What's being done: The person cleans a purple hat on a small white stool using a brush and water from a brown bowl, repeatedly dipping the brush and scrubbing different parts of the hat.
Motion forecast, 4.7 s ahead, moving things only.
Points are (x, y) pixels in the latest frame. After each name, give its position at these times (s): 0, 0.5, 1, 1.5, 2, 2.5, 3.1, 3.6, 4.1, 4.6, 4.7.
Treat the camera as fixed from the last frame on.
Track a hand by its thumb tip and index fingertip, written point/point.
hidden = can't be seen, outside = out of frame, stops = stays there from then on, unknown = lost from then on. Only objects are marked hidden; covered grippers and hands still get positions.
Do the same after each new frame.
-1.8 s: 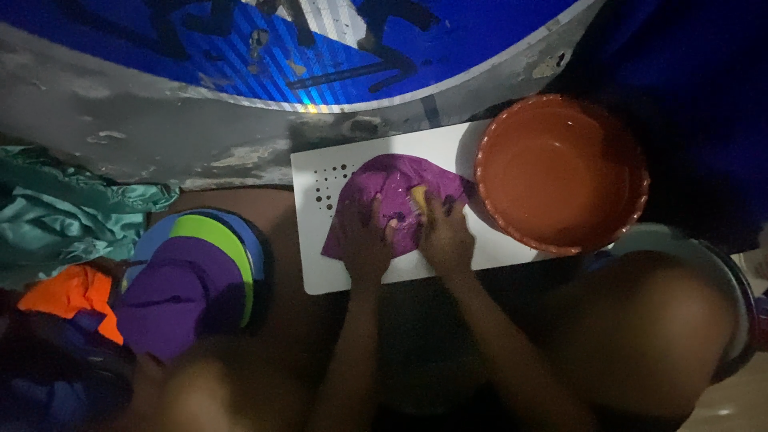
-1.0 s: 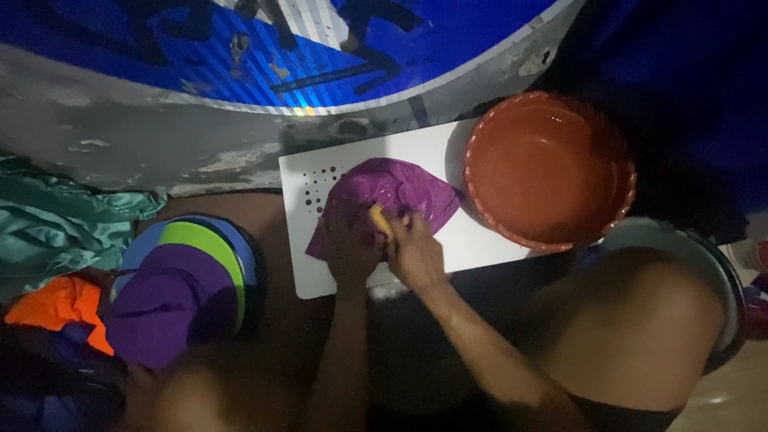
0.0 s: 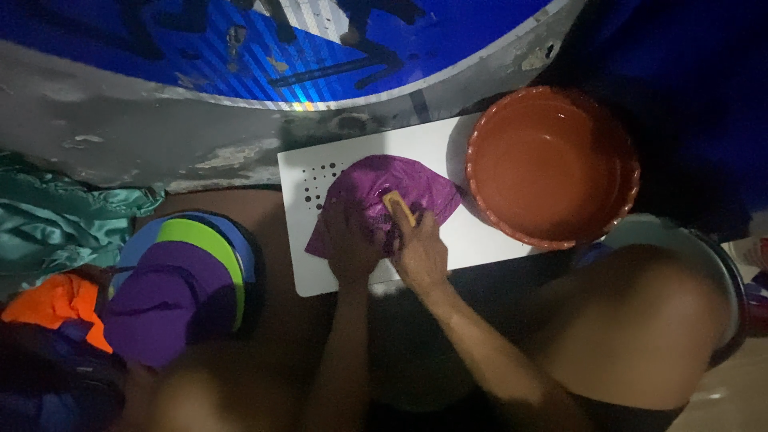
yellow scrub brush: (400, 211) (410, 198) (427, 189) (449, 189) (442, 192) (448, 190) (444, 191) (419, 179) (442, 183) (402, 196) (380, 209)
right hand: (400, 240)/(401, 201) (402, 236)/(409, 192) (408, 233)/(426, 184) (421, 224)/(455, 178) (417, 228)/(442, 184) (424, 223)/(451, 179) (428, 213)/(448, 180) (415, 205)/(425, 171) (422, 214)/(444, 174) (396, 230)/(401, 192) (390, 230)/(387, 197)

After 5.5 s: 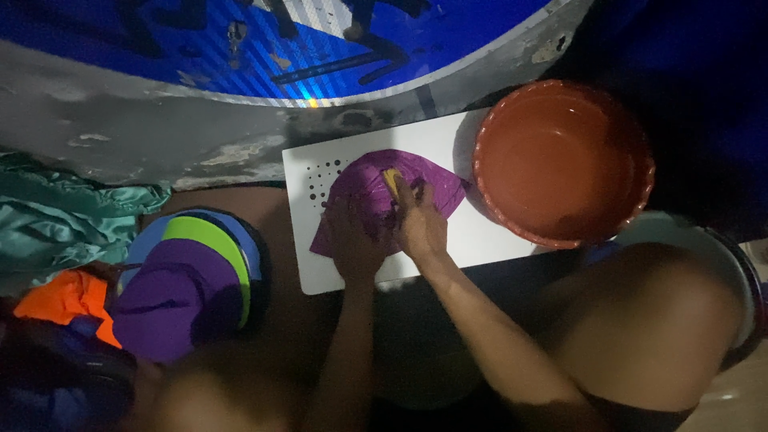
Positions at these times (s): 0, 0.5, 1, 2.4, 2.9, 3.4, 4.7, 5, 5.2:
yellow scrub brush: (395, 187) (392, 196) (381, 180) (395, 189) (373, 191) (397, 182) (404, 170) (401, 153) (416, 158)
right hand: (397, 217)/(398, 180) (397, 211)/(399, 186) (387, 203)/(381, 174) (393, 213)/(395, 184) (387, 217)/(380, 190) (407, 209)/(402, 177) (407, 189)/(416, 159) (403, 175)/(408, 146) (414, 176)/(420, 148)

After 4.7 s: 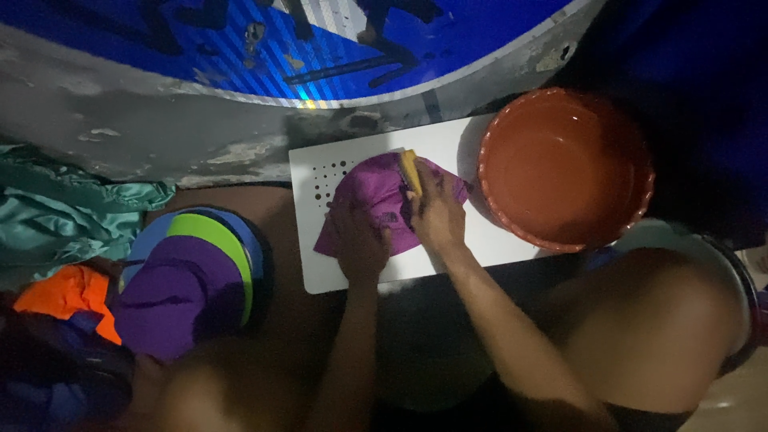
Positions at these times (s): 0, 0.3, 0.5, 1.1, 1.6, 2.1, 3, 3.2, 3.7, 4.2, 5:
yellow scrub brush: (412, 173) (409, 156) (423, 161) (391, 201) (395, 177) (380, 194) (391, 229) (408, 218) (412, 197) (394, 209) (405, 190)
left hand: (388, 227)/(360, 200) (387, 228)/(358, 202) (388, 224)/(357, 196) (390, 222)/(359, 194) (387, 226)/(363, 194) (386, 225)/(363, 196) (335, 228)/(339, 201) (335, 226)/(335, 202) (367, 215)/(344, 201) (376, 225)/(362, 198) (385, 222)/(362, 199)
right hand: (415, 191)/(424, 162) (411, 177)/(416, 149) (421, 178)/(428, 152) (400, 221)/(396, 194) (399, 212)/(397, 170) (391, 220)/(387, 181) (403, 227)/(395, 215) (417, 222)/(416, 208) (418, 219)/(422, 203) (412, 222)/(412, 204) (429, 208)/(428, 216)

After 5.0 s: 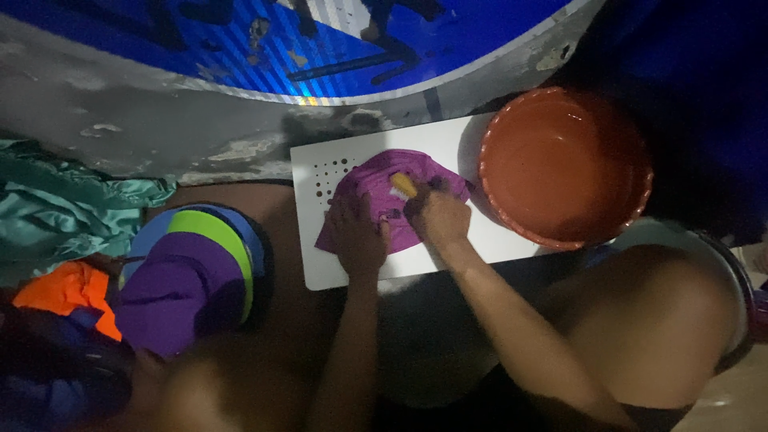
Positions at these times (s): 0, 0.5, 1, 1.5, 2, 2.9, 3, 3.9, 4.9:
yellow scrub brush: (406, 187) (430, 168) (381, 181) (404, 173) (547, 130) (552, 148) stops
left hand: (385, 219)/(363, 197) (385, 221)/(355, 196) (385, 224)/(367, 197) (389, 217)/(349, 196) (387, 223)/(374, 197) (404, 218)/(380, 196) (404, 218)/(378, 199) (404, 222)/(379, 202) (401, 219)/(374, 196)
right hand: (429, 205)/(429, 213) (427, 194)/(430, 157) (405, 200)/(397, 182) (416, 181)/(419, 165) (550, 121)/(543, 126) (562, 170)/(548, 155) (559, 170)/(549, 160) (562, 177)/(570, 177) (537, 181)/(532, 136)

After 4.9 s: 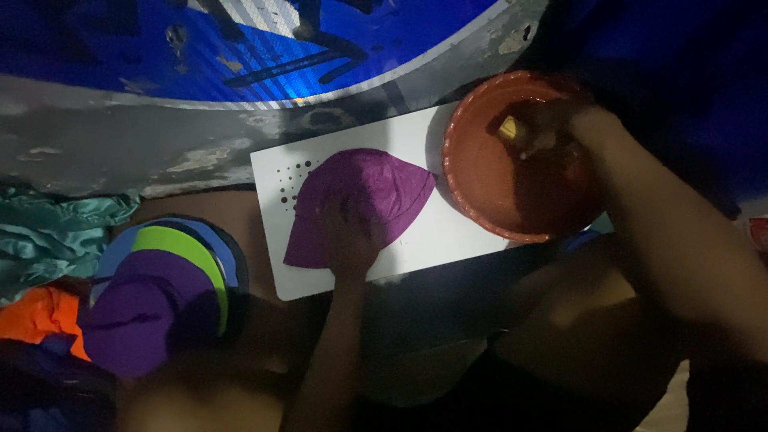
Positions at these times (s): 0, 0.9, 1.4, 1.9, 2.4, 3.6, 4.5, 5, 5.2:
yellow scrub brush: (524, 132) (525, 138) (524, 137) (521, 135) (522, 125) (502, 128) (524, 131) (517, 121) (513, 120)
right hand: (514, 167)/(508, 119) (530, 158)/(521, 131) (518, 147)/(522, 128) (504, 155)/(518, 142) (535, 136)/(512, 121) (506, 143)/(492, 108) (528, 148)/(520, 131) (521, 144)/(504, 110) (514, 139)/(506, 113)

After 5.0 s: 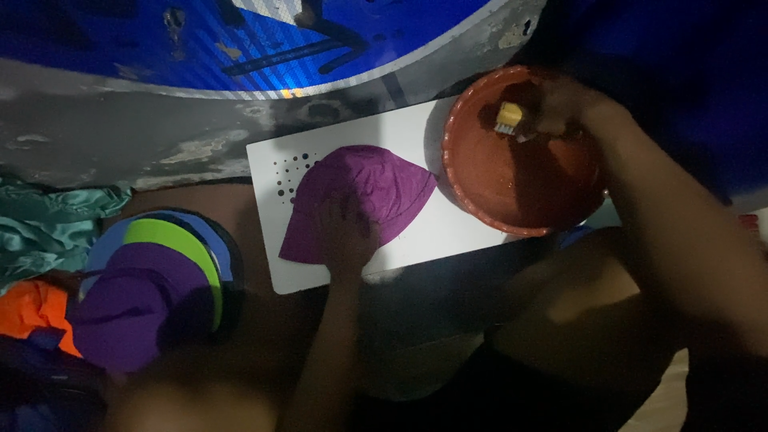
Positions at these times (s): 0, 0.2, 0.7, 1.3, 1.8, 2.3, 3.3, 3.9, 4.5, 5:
yellow scrub brush: (516, 119) (512, 117) (501, 120) (504, 115) (505, 122) (495, 111) (348, 208) (361, 197) (349, 183) (341, 178)
left hand: (375, 216)/(354, 194) (376, 218)/(355, 191) (372, 217)/(352, 190) (370, 221)/(351, 193) (367, 221)/(356, 193) (325, 218)/(307, 205) (317, 218)/(303, 203) (316, 215)/(305, 206) (338, 216)/(301, 199) (341, 219)/(297, 200)
right hand: (520, 142)/(502, 108) (513, 137)/(505, 111) (501, 140)/(498, 103) (526, 128)/(524, 108) (517, 128)/(528, 125) (500, 127)/(500, 111) (353, 218)/(351, 195) (363, 194)/(363, 190) (349, 196)/(357, 174) (341, 182)/(351, 166)

